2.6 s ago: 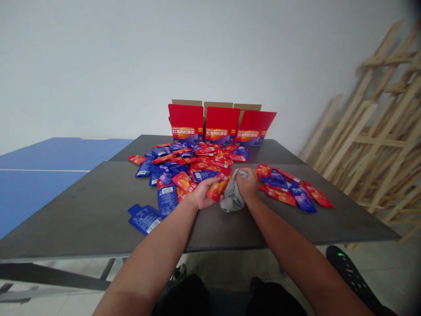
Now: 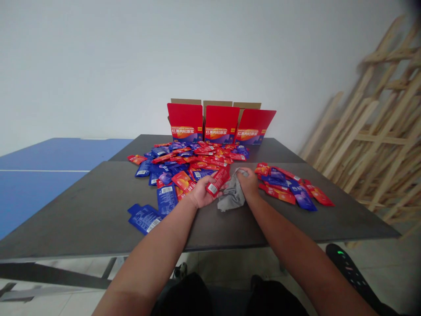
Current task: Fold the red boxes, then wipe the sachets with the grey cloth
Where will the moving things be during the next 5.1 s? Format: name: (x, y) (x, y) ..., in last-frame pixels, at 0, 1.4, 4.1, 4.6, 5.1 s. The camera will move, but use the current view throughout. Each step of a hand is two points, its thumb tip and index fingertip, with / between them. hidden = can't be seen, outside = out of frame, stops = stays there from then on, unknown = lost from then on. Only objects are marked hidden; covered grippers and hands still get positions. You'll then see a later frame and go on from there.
red sachet: (218, 182) (215, 178) (260, 169) (263, 169) (263, 169)
left hand: (216, 182)/(224, 174) (215, 178)/(217, 166) (228, 186)/(227, 182) (227, 186)/(227, 182) (222, 177)/(220, 173)
right hand: (238, 171)/(239, 170) (238, 171)/(238, 169) (258, 162)/(261, 161) (219, 167)/(222, 164) (226, 155)/(226, 159)

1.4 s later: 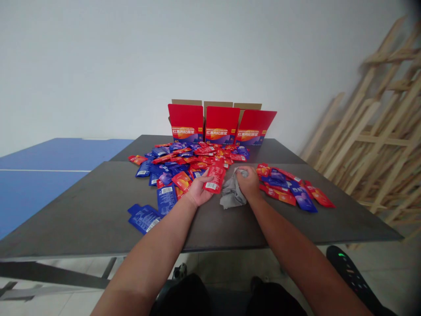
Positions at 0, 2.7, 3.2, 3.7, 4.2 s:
red sachet: (215, 179) (260, 170) (264, 170) stops
left hand: (215, 179)/(217, 167) (228, 187)/(227, 182) (227, 187)/(227, 182) (223, 177)/(220, 174) unknown
right hand: (238, 171)/(238, 169) (259, 162)/(262, 162) (220, 168)/(222, 164) (226, 156)/(227, 159) (223, 179)/(221, 175)

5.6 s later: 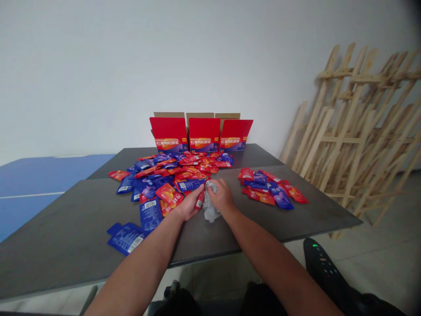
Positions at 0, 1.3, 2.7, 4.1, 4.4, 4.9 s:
grey cloth: (210, 205) (209, 203) (211, 201) (209, 205) (211, 202) (202, 211)
red sachet: (200, 200) (201, 199) (201, 200) (198, 203) (200, 199) (195, 188)
left hand: (204, 185)/(210, 190) (206, 186)/(210, 192) (207, 191)/(209, 184) (209, 196)/(213, 184) (205, 201)/(213, 186) (195, 190)/(199, 182)
right hand: (209, 186)/(207, 182) (213, 183)/(212, 178) (211, 186)/(208, 180) (210, 186)/(209, 182) (215, 182)/(216, 178) (199, 203)/(195, 198)

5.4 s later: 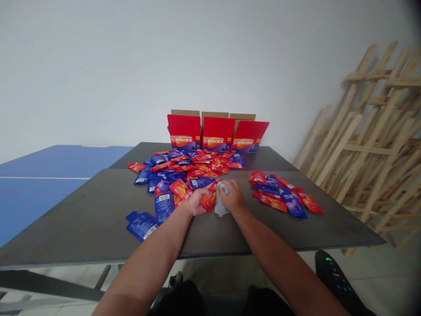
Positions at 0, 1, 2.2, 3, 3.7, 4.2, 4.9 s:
red sachet: (209, 197) (206, 188) (212, 184) (270, 181) hidden hidden hidden
red sachet: hidden hidden hidden hidden (219, 167) (219, 170) (209, 178)
left hand: (212, 197)/(221, 182) (204, 188)/(211, 182) (203, 177)/(210, 175) (218, 190)/(218, 178) (219, 194)/(219, 178) (219, 194)/(219, 178) (205, 177)/(215, 177)
right hand: (222, 187)/(220, 182) (213, 195)/(210, 189) (222, 189)/(213, 184) (266, 184)/(268, 182) (220, 175)/(223, 164) (223, 177)/(224, 172) (208, 194)/(207, 181)

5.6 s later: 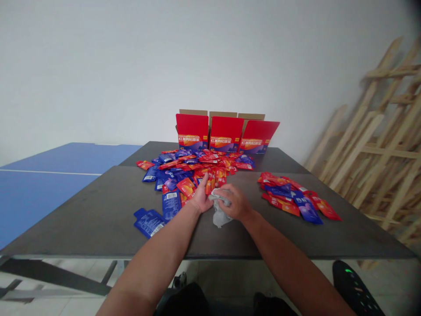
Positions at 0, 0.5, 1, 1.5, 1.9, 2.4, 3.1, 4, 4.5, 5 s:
grey cloth: (221, 210) (226, 208) (233, 202) (226, 208) (230, 202) (230, 199) (228, 204) (220, 207) (227, 203) (224, 205)
red sachet: (214, 181) (216, 194) (217, 190) (214, 182) (221, 193) (215, 189) (217, 196) (213, 198) (218, 195) (211, 183)
left hand: (209, 174)/(219, 183) (223, 184)/(225, 193) (219, 183)/(223, 190) (216, 179)/(210, 171) (226, 188)/(227, 181) (215, 180)/(217, 174) (222, 183)/(228, 188) (222, 181)/(227, 184) (224, 185)/(226, 188) (214, 178)/(208, 173)
right hand: (219, 200)/(213, 192) (224, 190)/(220, 183) (238, 180)/(236, 175) (222, 198)/(216, 193) (230, 189)/(226, 182) (230, 187)/(226, 180) (228, 186)/(226, 179) (220, 193)/(216, 185) (234, 182)/(234, 177) (227, 188)/(225, 182)

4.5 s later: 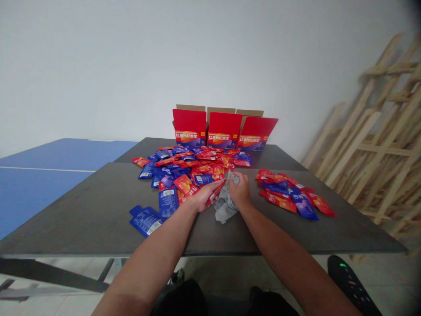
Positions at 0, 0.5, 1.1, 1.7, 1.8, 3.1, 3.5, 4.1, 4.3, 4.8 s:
red sachet: (216, 192) (209, 180) (217, 185) (216, 185) (216, 186) (288, 180) (292, 184) stops
red sachet: hidden hidden hidden hidden hidden hidden hidden (225, 167) (227, 165) (222, 189)
left hand: (222, 182)/(224, 185) (212, 175)/(206, 170) (222, 182)/(216, 169) (217, 182)/(216, 173) (218, 181)/(219, 174) (227, 187)/(225, 179) (230, 197)/(231, 195) (228, 196)/(225, 199) (228, 195)/(230, 191) (221, 182)/(230, 184)
right hand: (232, 179)/(232, 174) (225, 185)/(223, 179) (226, 186)/(223, 179) (223, 185)/(218, 177) (223, 186)/(216, 183) (280, 176)/(282, 180) (217, 170)/(219, 168) (216, 167)/(216, 167) (224, 163)/(224, 162) (230, 189)/(222, 185)

